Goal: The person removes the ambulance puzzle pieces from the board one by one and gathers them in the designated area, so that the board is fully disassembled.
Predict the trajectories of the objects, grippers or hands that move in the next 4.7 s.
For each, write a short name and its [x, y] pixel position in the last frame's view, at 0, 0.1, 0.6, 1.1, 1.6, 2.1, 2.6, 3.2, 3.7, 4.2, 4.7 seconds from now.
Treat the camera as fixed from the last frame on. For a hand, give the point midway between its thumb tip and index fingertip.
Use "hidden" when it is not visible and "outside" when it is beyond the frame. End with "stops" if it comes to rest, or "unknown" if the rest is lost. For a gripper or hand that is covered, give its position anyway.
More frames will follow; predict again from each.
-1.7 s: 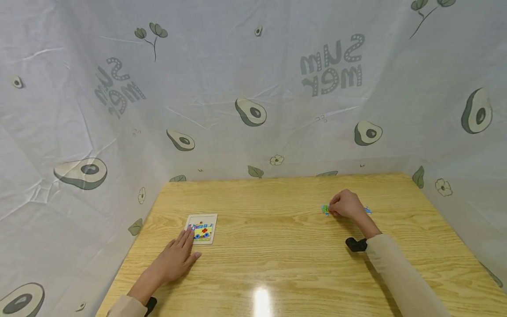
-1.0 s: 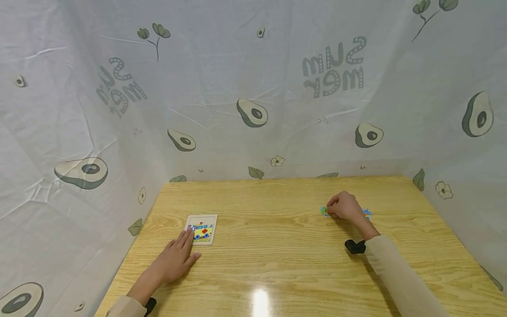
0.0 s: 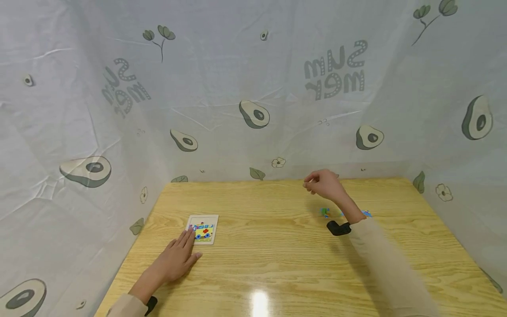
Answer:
yellow puzzle piece with red cross: [208, 230] [208, 230] [208, 230] [208, 230] [208, 230] [207, 231] [207, 230] [207, 229] [208, 227] [207, 228] [209, 212]
right hand: [308, 184] [300, 183] [251, 194] [222, 217] [213, 226] [213, 229] [213, 230] [215, 227] [215, 224] [216, 224] [214, 210]

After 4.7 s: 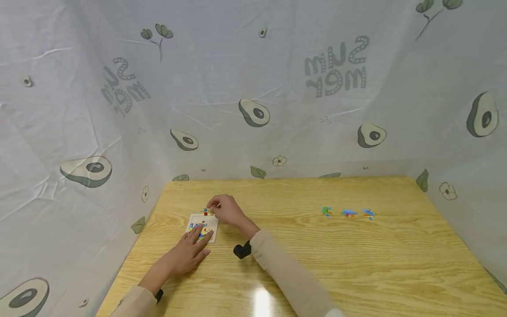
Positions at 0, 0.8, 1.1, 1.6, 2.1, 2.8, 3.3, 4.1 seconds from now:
yellow puzzle piece with red cross: [209, 211] [279, 195] [305, 192] [335, 202] [357, 217] [376, 229] stops
right hand: [214, 209] [287, 189] [314, 188] [345, 198] [368, 212] [385, 226] [387, 229] [387, 230]

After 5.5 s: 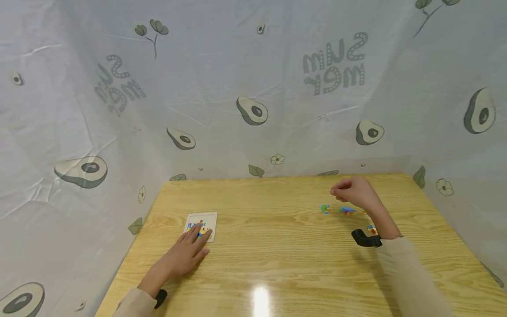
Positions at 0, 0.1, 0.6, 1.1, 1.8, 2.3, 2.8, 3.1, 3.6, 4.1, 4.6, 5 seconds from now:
right hand: [336, 192] [329, 190] [285, 190] [233, 206] [206, 219] [207, 222] [206, 225] [206, 225] [205, 225] [206, 224] [207, 220] [210, 211]

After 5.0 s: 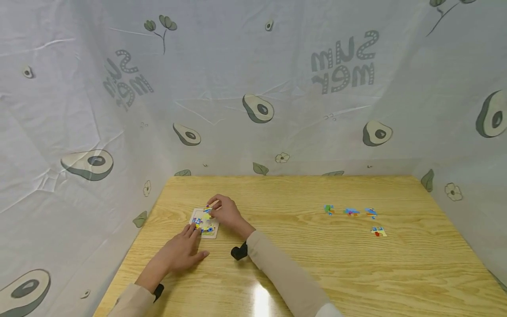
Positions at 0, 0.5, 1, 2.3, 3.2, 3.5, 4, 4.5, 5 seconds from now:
yellow puzzle piece with blue window and red siren: [208, 213] [227, 198] [267, 196] [352, 225] [357, 229] stops
right hand: [213, 208] [234, 195] [275, 192] [361, 220] [366, 224] stops

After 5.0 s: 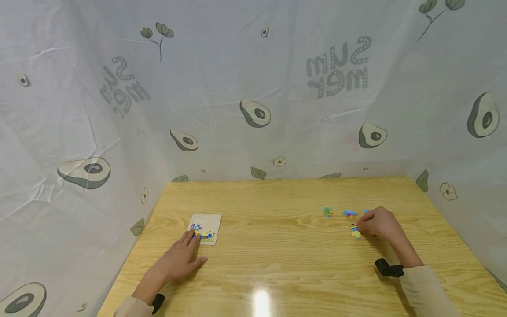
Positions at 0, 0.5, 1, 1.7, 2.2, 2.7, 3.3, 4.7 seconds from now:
right hand: [363, 225] [340, 190] [254, 200] [206, 226] [203, 226] [203, 228] [203, 228] [207, 216]

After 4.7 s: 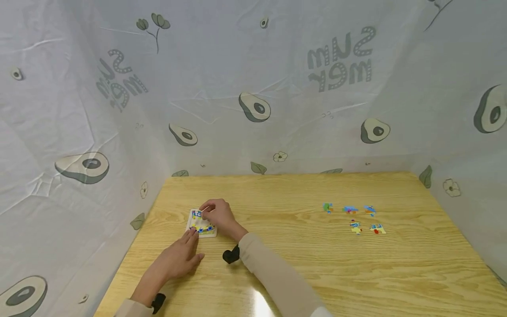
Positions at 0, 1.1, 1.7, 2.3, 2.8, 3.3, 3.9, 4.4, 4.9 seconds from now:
yellow puzzle piece with blue windshield: [198, 216] [262, 196] [302, 201] [330, 216] [334, 225] stops
right hand: [206, 212] [272, 194] [311, 197] [339, 212] [343, 221] [342, 222] [340, 224] [339, 223] [328, 200]

